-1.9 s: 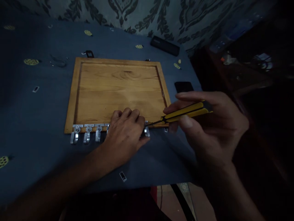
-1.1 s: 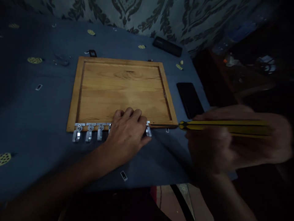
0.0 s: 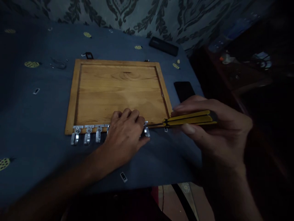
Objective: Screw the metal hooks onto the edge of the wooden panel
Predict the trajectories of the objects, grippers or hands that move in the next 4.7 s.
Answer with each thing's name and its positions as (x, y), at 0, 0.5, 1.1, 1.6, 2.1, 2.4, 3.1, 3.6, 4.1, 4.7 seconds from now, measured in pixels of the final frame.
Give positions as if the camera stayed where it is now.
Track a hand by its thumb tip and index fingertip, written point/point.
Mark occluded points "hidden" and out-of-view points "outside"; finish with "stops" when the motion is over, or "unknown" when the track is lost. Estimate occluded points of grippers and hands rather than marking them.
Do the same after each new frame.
yellow and black screwdriver: (186, 119) (186, 123) (196, 119) (190, 120) (189, 120) (187, 122) (192, 121) (196, 120) (190, 121) (188, 123)
right hand: (174, 124)/(175, 112) (167, 124)/(176, 120) (182, 115)/(189, 119) (176, 115)/(183, 123) (171, 118)/(179, 124) (173, 128)/(170, 117) unknown

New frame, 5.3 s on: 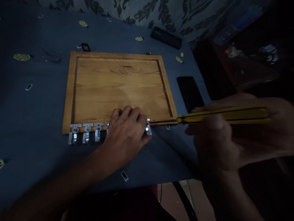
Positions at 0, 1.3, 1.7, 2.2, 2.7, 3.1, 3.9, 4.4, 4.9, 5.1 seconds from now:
yellow and black screwdriver: (212, 117) (199, 118) (197, 117) (223, 118) (210, 117) (205, 118) (202, 121) (196, 125) (205, 122) (208, 120)
right hand: (194, 114)/(199, 114) (181, 117)/(199, 118) (182, 120)/(187, 104) (197, 116)/(201, 112) (184, 118)/(194, 118) (187, 117)/(192, 113) (179, 126)/(186, 111) (168, 123)/(177, 118) unknown

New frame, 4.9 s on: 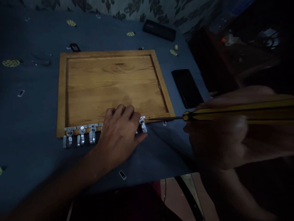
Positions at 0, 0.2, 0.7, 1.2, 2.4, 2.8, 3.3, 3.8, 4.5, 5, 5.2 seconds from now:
yellow and black screwdriver: (194, 116) (198, 114) (191, 117) (186, 116) (222, 117) (193, 114) (186, 117) (187, 118) (183, 126) (191, 117) (194, 114)

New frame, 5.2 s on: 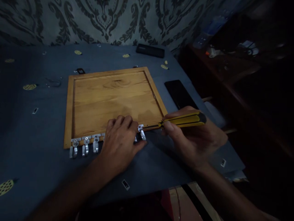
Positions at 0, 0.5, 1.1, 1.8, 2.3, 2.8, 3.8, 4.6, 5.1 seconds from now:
yellow and black screwdriver: (180, 121) (174, 119) (175, 120) (176, 123) (177, 124) (184, 122) (170, 121) (202, 114) (173, 116)
left hand: (143, 139)/(136, 131) (144, 141)/(137, 130) (145, 141)/(137, 129) (144, 138)/(139, 129) (142, 138)/(141, 119) (143, 138)/(142, 121) (143, 137)/(143, 121) (142, 137)/(142, 122) (141, 137)/(142, 119)
right hand: (159, 120)/(164, 120) (156, 119)/(161, 120) (155, 121)/(162, 122) (156, 123)/(161, 123) (156, 124)/(163, 125) (162, 121)/(166, 124) (151, 130)/(152, 119) (169, 116)/(168, 116) (154, 120)/(162, 125)

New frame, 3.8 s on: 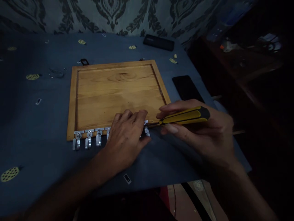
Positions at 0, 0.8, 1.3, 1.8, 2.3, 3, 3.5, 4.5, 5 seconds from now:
yellow and black screwdriver: (181, 117) (222, 110) (184, 111) (183, 113) (184, 115) (187, 117) (182, 118) (184, 119) (180, 123)
right hand: (159, 125)/(161, 114) (181, 111)/(179, 111) (162, 115)/(170, 122) (160, 117)/(170, 125) (161, 117)/(170, 126) (164, 117)/(166, 119) (155, 121)/(162, 120) (174, 123)/(173, 110) (162, 125)/(170, 117)

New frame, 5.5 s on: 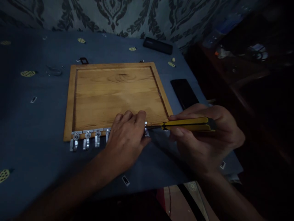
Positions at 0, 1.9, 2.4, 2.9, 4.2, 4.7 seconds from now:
yellow and black screwdriver: (185, 125) (199, 123) (196, 123) (190, 122) (182, 127) (184, 127)
right hand: (165, 124)/(181, 127) (179, 126)/(191, 112) (177, 128)/(186, 113) (171, 123)/(177, 115) (160, 132)/(173, 120) (166, 128)/(174, 119)

